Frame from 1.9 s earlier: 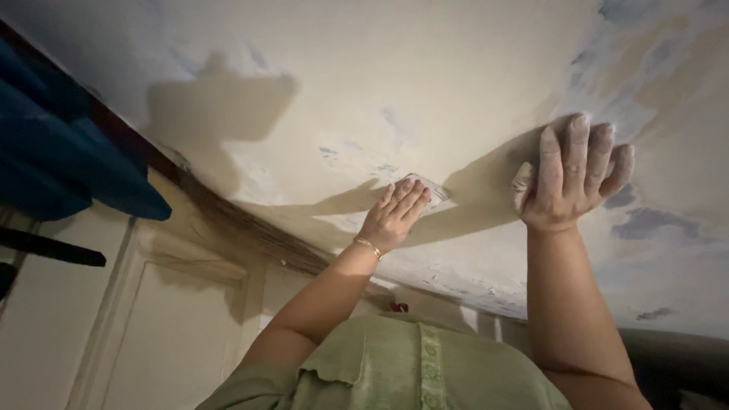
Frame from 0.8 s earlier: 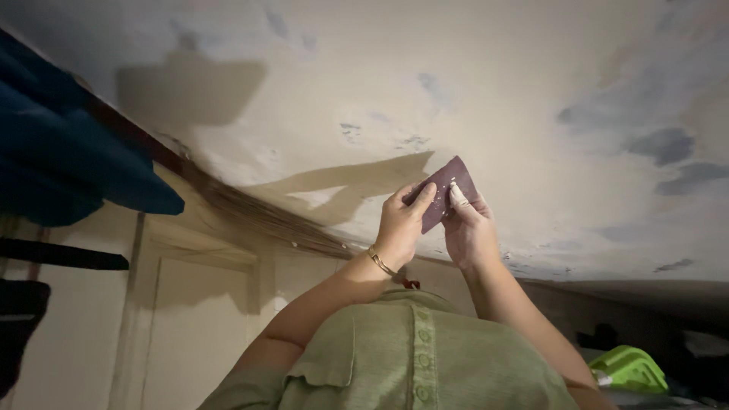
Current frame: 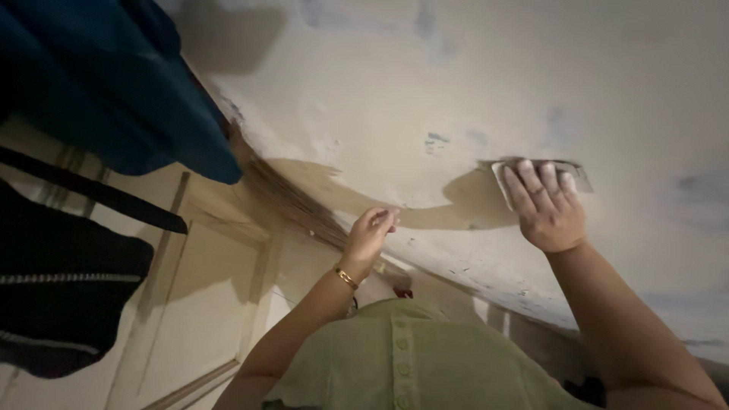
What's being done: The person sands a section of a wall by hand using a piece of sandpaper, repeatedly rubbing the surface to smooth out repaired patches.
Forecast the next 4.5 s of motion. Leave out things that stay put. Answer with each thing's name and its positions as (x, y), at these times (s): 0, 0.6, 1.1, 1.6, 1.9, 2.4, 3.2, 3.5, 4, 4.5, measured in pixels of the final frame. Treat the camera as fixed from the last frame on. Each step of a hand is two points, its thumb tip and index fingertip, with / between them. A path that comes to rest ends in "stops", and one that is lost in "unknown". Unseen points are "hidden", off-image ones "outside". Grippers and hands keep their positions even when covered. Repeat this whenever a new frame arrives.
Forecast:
piece of maroon sandpaper: (542, 182) (511, 143) (506, 130) (499, 133) (431, 113) (454, 125) (459, 140) (489, 148) (529, 142) (514, 132)
left hand: (392, 212)/(395, 212) (399, 192)/(399, 182) (397, 195)/(399, 186) (389, 188)/(385, 184) (393, 193)/(390, 191) (398, 200)/(399, 197) (394, 193)/(397, 190) (401, 204)/(403, 201) (405, 204)/(407, 201) (410, 208)/(412, 206)
right hand: (524, 191)/(510, 168) (496, 164)/(480, 145) (495, 151)/(471, 134) (483, 154)/(463, 134) (425, 140)/(404, 116) (445, 141)/(422, 120) (452, 162)/(427, 142) (476, 159)/(456, 143) (502, 162)/(491, 139) (496, 154)/(477, 131)

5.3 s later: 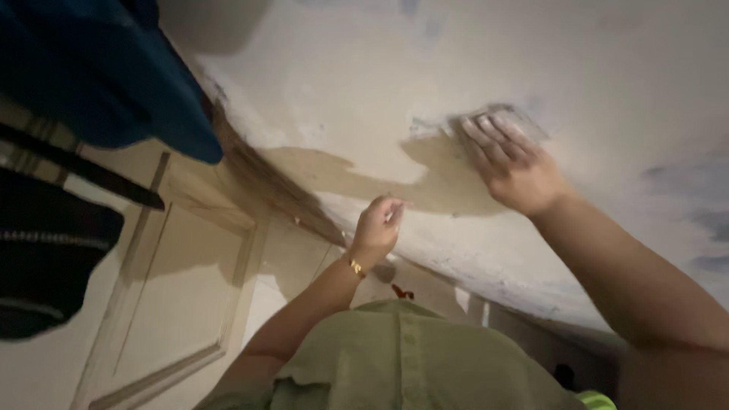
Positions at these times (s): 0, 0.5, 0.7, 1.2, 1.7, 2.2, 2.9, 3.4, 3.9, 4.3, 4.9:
piece of maroon sandpaper: (499, 129) (538, 126) (479, 97) (516, 131) (540, 141) (490, 116) (511, 144) (439, 113) (472, 147) (506, 169) (510, 179)
left hand: (404, 206)/(406, 202) (389, 205)/(392, 202) (391, 206)/(394, 202) (388, 212)/(393, 210) (388, 212)/(392, 209) (384, 211)/(387, 207) (386, 203)/(389, 200) (384, 210)/(387, 205) (383, 217)/(387, 214) (383, 219)/(388, 216) (392, 224)/(396, 220)
right hand: (480, 144)/(461, 124) (516, 153)/(499, 131) (458, 117)/(440, 102) (492, 147)/(473, 132) (517, 157)/(495, 137) (482, 144)/(461, 127) (493, 163)/(480, 136) (428, 145)/(412, 115) (464, 160)/(444, 139) (493, 182)/(475, 164) (492, 196)/(479, 173)

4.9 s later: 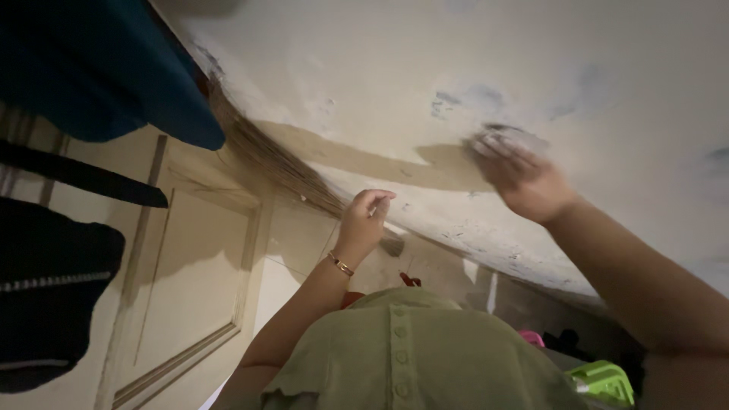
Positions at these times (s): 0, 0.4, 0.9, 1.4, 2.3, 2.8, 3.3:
piece of maroon sandpaper: (508, 143) (489, 210) (472, 216) (477, 202) (489, 154) (475, 170) (468, 165)
left hand: (388, 200)/(392, 196) (405, 201)/(406, 197) (459, 203)/(454, 193) (464, 187)/(459, 183) (454, 73)/(494, 42) (469, 57)/(523, 44) (462, 70)/(518, 62)
right hand: (491, 164)/(475, 139) (483, 221)/(475, 205) (488, 207)/(481, 199) (491, 206)/(486, 194) (469, 155)/(487, 144) (461, 175)/(479, 165) (453, 167)/(474, 156)

